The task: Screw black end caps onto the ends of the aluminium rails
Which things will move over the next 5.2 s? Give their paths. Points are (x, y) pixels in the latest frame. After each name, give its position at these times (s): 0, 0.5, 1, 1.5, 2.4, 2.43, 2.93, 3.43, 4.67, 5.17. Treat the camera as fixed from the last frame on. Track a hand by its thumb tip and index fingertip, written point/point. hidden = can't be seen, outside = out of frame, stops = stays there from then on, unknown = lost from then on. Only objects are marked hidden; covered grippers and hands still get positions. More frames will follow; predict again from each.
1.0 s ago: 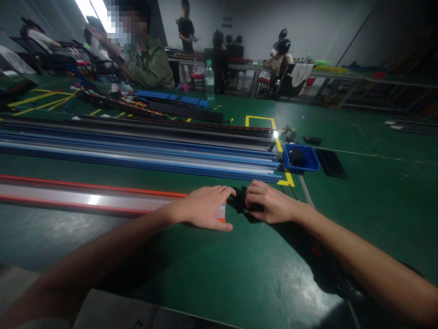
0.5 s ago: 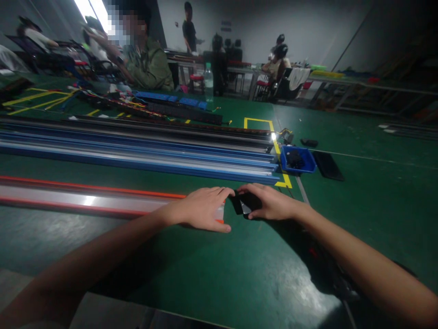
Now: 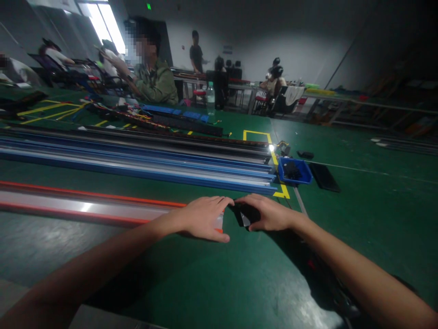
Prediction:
black end cap: (244, 214) (245, 208) (247, 211) (250, 202) (247, 208) (245, 208) (229, 214) (228, 216) (227, 220) (227, 220)
black cordless drill: (324, 278) (324, 278) (324, 278) (324, 278) (324, 278) (324, 278) (324, 278) (324, 278) (324, 278) (339, 283)
left hand: (229, 241)/(233, 204) (240, 220)/(238, 209) (248, 209)/(244, 217) (251, 220)/(245, 229) (235, 234)/(230, 206) (233, 236)/(228, 205) (225, 234)/(221, 210) (225, 232)/(222, 210) (255, 239)/(254, 238) (253, 234)/(252, 233)
right hand: (250, 229)/(235, 202) (247, 226)/(239, 188) (249, 232)/(240, 193) (259, 223)/(246, 186) (248, 198)/(240, 193) (246, 199)/(239, 194) (236, 217)/(229, 221) (233, 226)/(222, 213) unknown

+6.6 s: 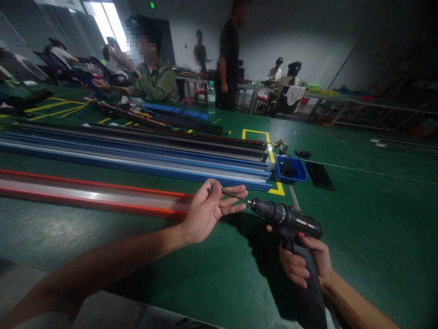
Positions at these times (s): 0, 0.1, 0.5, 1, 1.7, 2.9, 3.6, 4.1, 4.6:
black cordless drill: (294, 230) (294, 231) (294, 233) (295, 233) (296, 233) (299, 222) (302, 215) (295, 215) (296, 215)
small black screw: (220, 189) (220, 189) (220, 192) (217, 194) (219, 191) (235, 177) (240, 181) (233, 187) (236, 188)
left hand: (224, 183)/(219, 191) (223, 184)/(219, 192) (223, 186)/(219, 193) (224, 192)/(217, 195) (232, 194)/(224, 192) (217, 226)/(219, 214) (214, 220)/(221, 206) stops
right hand: (298, 236)/(270, 232) (298, 236)/(271, 236) (300, 238)/(297, 261) (299, 239)/(283, 248) (308, 248)/(289, 252) (306, 235)/(287, 231) (305, 223)/(289, 223) (300, 223)/(286, 225) (301, 222)/(286, 225)

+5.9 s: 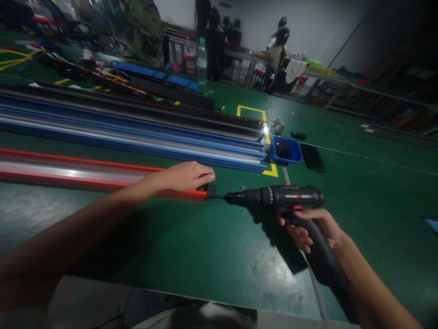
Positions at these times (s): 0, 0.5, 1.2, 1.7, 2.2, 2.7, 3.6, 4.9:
black cordless drill: (296, 204) (288, 205) (289, 204) (286, 206) stops
left hand: (215, 179)/(211, 184) (214, 178)/(211, 185) (214, 179)/(210, 185) (214, 179)/(210, 186) (214, 179)/(207, 186) (215, 180)/(207, 186) (214, 180)/(205, 185) (208, 185)/(207, 193)
right hand: (294, 213)/(283, 222) (288, 213)/(277, 223) (287, 214)/(277, 222) (285, 216)/(275, 224) (291, 227)/(269, 226) (288, 225)/(274, 227) (285, 223)/(276, 229) (285, 221)/(277, 228)

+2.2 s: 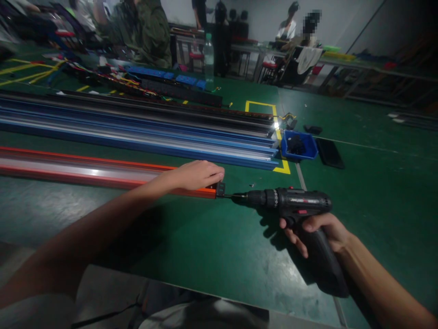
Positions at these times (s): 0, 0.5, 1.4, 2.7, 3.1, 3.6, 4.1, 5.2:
left hand: (223, 177)/(216, 184) (224, 178)/(216, 184) (223, 178)/(215, 183) (217, 183)/(216, 191) stops
right hand: (306, 228)/(282, 225) (302, 226)/(287, 227) (299, 223)/(290, 229) (299, 222)/(290, 228) stops

